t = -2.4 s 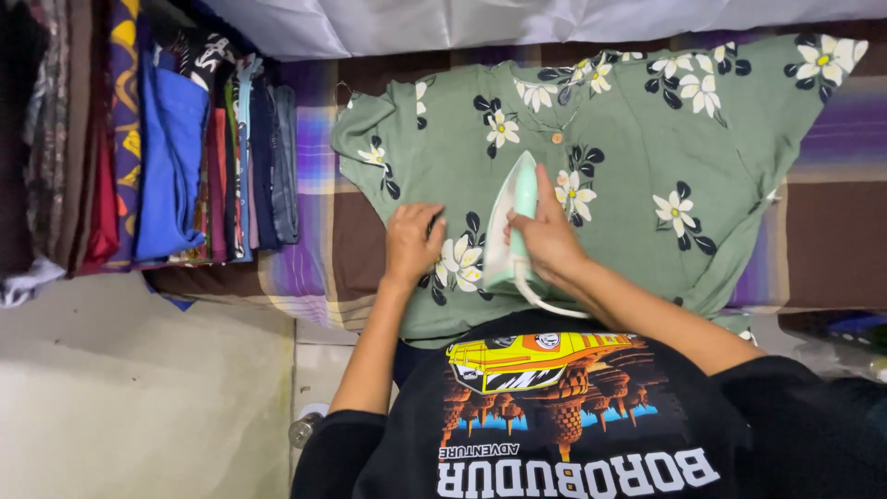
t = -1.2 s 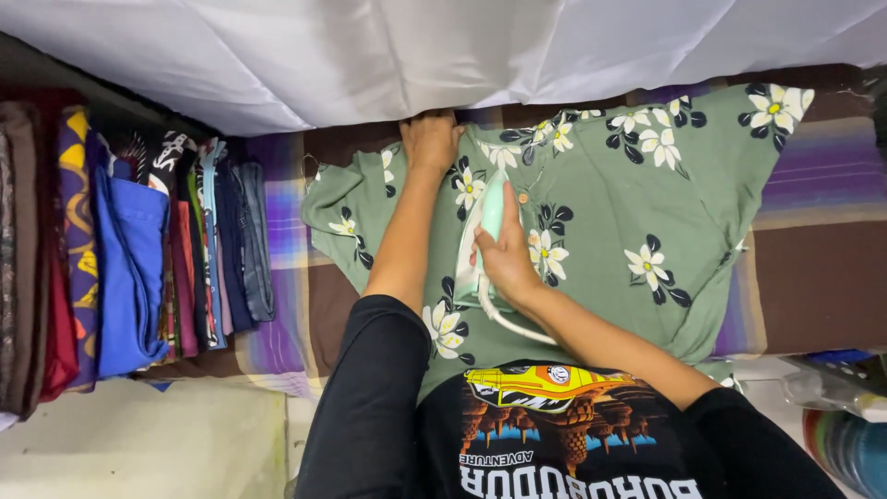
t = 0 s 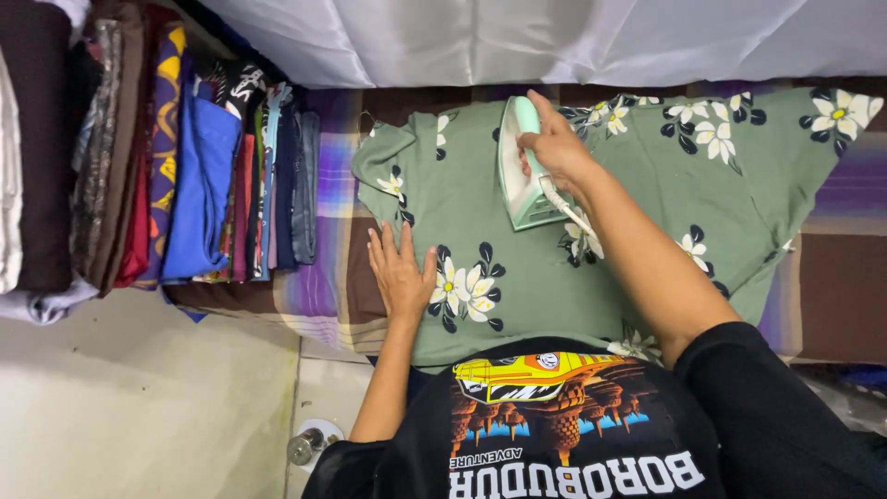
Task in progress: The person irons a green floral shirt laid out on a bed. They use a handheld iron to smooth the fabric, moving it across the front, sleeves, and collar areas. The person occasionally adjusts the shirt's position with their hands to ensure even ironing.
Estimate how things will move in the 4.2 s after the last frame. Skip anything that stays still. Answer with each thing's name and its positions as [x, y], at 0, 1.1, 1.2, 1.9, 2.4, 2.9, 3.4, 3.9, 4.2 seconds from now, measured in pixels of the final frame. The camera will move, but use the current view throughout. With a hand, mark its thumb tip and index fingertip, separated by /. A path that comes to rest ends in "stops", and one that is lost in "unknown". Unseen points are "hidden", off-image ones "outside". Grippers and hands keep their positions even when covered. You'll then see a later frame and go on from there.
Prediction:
mint and white iron: [525, 164] [493, 183] [484, 216] [476, 214] [482, 197] [517, 148] stops
right hand: [520, 140]/[532, 93] [483, 169]/[472, 125] [482, 196]/[458, 161] [467, 200]/[447, 168] [467, 173]/[461, 137] [511, 122]/[515, 79] [510, 122]/[514, 79] stops

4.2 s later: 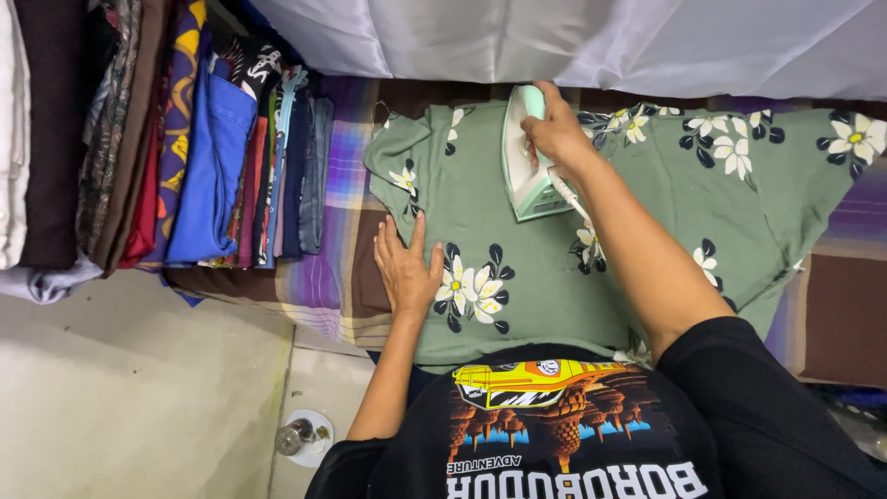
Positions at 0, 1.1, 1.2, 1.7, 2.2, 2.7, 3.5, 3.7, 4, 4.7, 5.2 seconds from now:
mint and white iron: [529, 152] [531, 151] [530, 151] [526, 166] [514, 209] [519, 203] [536, 202] [533, 210] [540, 197] [524, 244] [505, 248]
right hand: [530, 124]/[534, 83] [528, 122]/[534, 81] [528, 121]/[534, 81] [520, 133]/[538, 93] [516, 186]/[539, 153] [524, 174]/[553, 142] [543, 173]/[586, 143] [541, 185]/[584, 154] [543, 169]/[582, 137] [523, 228]/[551, 186] [491, 230]/[511, 185]

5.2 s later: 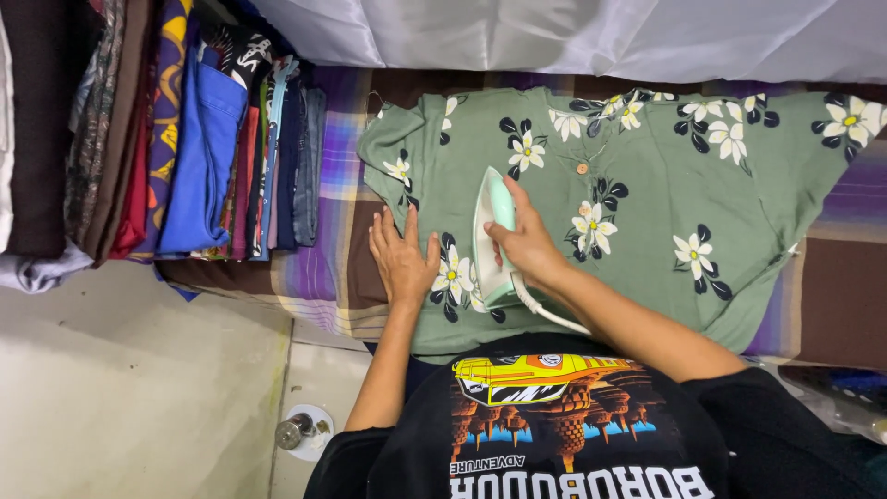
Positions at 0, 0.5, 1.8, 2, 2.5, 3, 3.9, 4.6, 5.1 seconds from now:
mint and white iron: [499, 238] [470, 177] [577, 276] [636, 286] [669, 204] [683, 157] [617, 254] [665, 329] [711, 331]
left hand: [433, 236]/[411, 209] [432, 236]/[411, 209] [424, 232]/[397, 206] [443, 238]/[409, 205] [583, 330]/[593, 278] [582, 332]/[592, 277] [531, 345]/[540, 333] [489, 342]/[497, 323] [466, 288]/[449, 248]
right hand: [485, 220]/[504, 175] [453, 151]/[461, 112] [571, 266]/[566, 223] [624, 279]/[633, 228] [661, 193]/[656, 159] [665, 132]/[699, 115] [601, 248]/[612, 232] [652, 339]/[648, 309] [695, 328]/[707, 298]

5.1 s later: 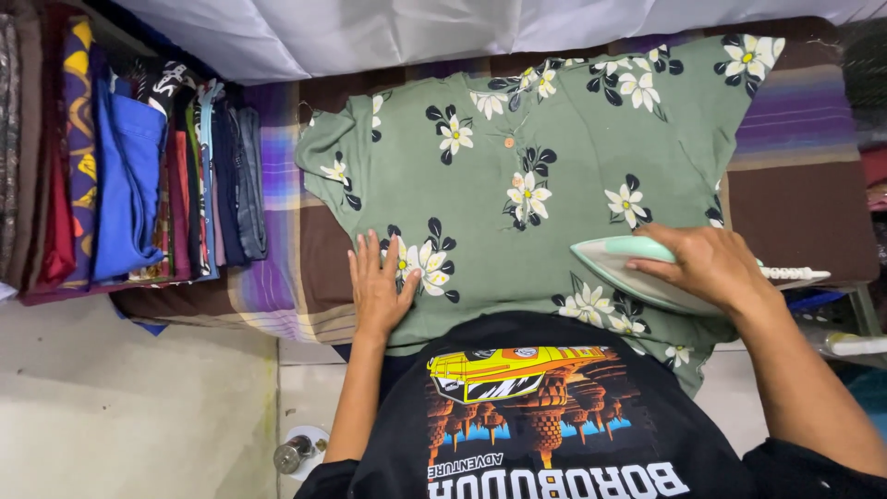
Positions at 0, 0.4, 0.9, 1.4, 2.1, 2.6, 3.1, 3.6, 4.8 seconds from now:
mint and white iron: [647, 269] [648, 224] [597, 253] [458, 253] [421, 263] [420, 236] [423, 237] [428, 224] [435, 112]
green floral shirt: [527, 195] [527, 195] [527, 195] [527, 195] [511, 194] [512, 189] [512, 189] [502, 187] [502, 187]
left hand: [417, 271]/[395, 235] [420, 271]/[396, 237] [423, 270]/[398, 235] [380, 291]/[370, 276] [371, 308]/[369, 309] [371, 308]/[368, 306] [372, 308]/[368, 307] [374, 307]/[359, 303] [435, 270]/[388, 243]
right hand: [631, 268]/[640, 239] [633, 208]/[650, 181] [583, 252]/[582, 226] [441, 251]/[426, 226] [400, 274]/[376, 256] [396, 248]/[374, 231] [400, 256]/[381, 238] [408, 239]/[390, 216] [409, 99]/[428, 75]

